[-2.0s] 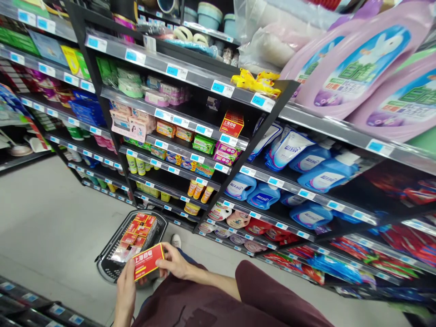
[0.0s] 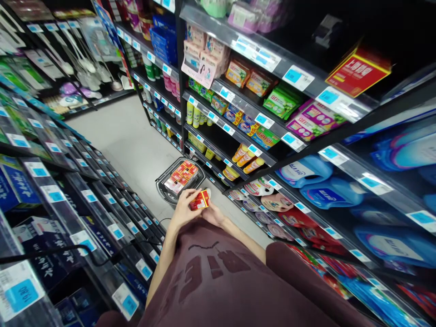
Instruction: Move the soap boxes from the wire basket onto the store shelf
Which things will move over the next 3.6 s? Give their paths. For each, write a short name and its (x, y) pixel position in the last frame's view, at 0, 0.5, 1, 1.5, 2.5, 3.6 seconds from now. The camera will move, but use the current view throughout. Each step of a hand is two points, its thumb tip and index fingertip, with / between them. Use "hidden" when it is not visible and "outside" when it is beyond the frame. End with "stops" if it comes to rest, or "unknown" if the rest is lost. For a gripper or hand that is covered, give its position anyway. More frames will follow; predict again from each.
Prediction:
red soap box with yellow edges: (199, 201) (208, 196) (208, 195) (208, 195) (205, 197) (201, 197)
right hand: (205, 199)/(196, 202) (217, 190)/(200, 195) (219, 189)/(200, 194) (219, 189)/(199, 194) (216, 190)/(198, 196) (197, 205)/(200, 188)

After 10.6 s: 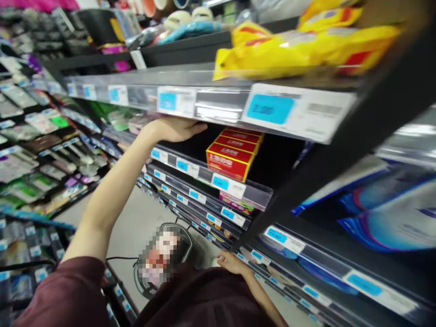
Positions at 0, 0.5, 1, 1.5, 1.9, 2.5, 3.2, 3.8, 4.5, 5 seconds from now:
red soap box with yellow edges: hidden hidden hidden hidden hidden hidden (161, 262) (165, 289) outside outside
left hand: (189, 101)/(188, 101) (164, 229)/(168, 227) (156, 319)/(159, 311) outside outside outside outside (145, 316)/(152, 317) outside outside/(127, 316)
right hand: (218, 264)/(214, 261) (207, 274)/(206, 272) (186, 304)/(192, 301) (171, 325)/(171, 314) (168, 289)/(165, 274) (164, 266)/(156, 254) (168, 268)/(158, 263) (171, 288)/(164, 285) unknown

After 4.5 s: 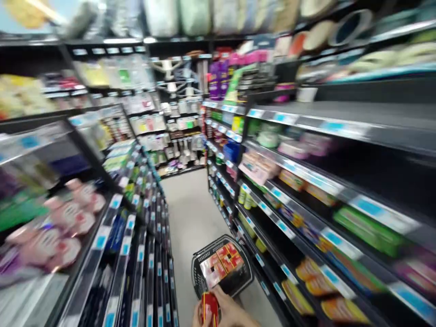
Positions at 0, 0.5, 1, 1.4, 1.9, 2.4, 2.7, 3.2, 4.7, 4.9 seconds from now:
red soap box with yellow edges: (209, 309) (230, 325) outside outside outside outside outside outside outside outside
left hand: (212, 309)/(207, 302) (229, 323)/(220, 295) unknown

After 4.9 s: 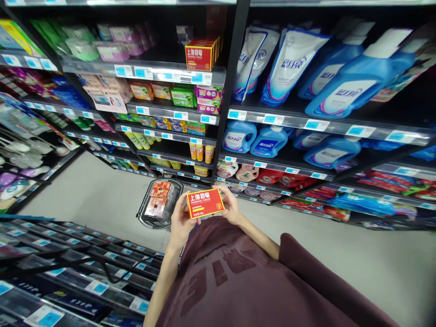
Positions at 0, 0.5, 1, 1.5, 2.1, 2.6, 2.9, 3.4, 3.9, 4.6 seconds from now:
red soap box with yellow edges: (205, 203) (209, 202) (210, 200) (210, 201) (197, 200) (196, 200) (197, 200) (197, 200) (197, 199) (198, 196)
left hand: (194, 219)/(188, 192) (197, 218)/(192, 191) (204, 213)/(195, 191) (203, 209)/(198, 190) (184, 200)/(196, 192) stops
right hand: (223, 214)/(212, 187) (224, 216)/(216, 186) (217, 215)/(219, 188) (204, 215)/(211, 190) (203, 212)/(210, 188) (204, 216)/(213, 188) (204, 215)/(214, 190) (205, 213)/(213, 191) stops

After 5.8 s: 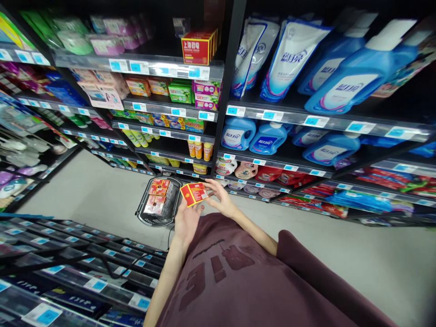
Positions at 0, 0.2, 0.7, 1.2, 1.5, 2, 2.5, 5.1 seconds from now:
red soap box with yellow edges: (194, 193) (202, 197) (206, 193) (191, 196) (177, 202) (189, 201) (181, 180) hidden
left hand: (186, 197)/(192, 189) (202, 203)/(188, 190) (204, 206)/(189, 189) (192, 203)/(182, 189) (178, 206)/(174, 194) unknown
right hand: (205, 201)/(205, 182) (206, 196)/(198, 186) (216, 181)/(197, 186) (192, 189)/(182, 188) (177, 193)/(170, 198) (187, 203)/(177, 199) (202, 183)/(196, 182) (223, 157)/(219, 157)

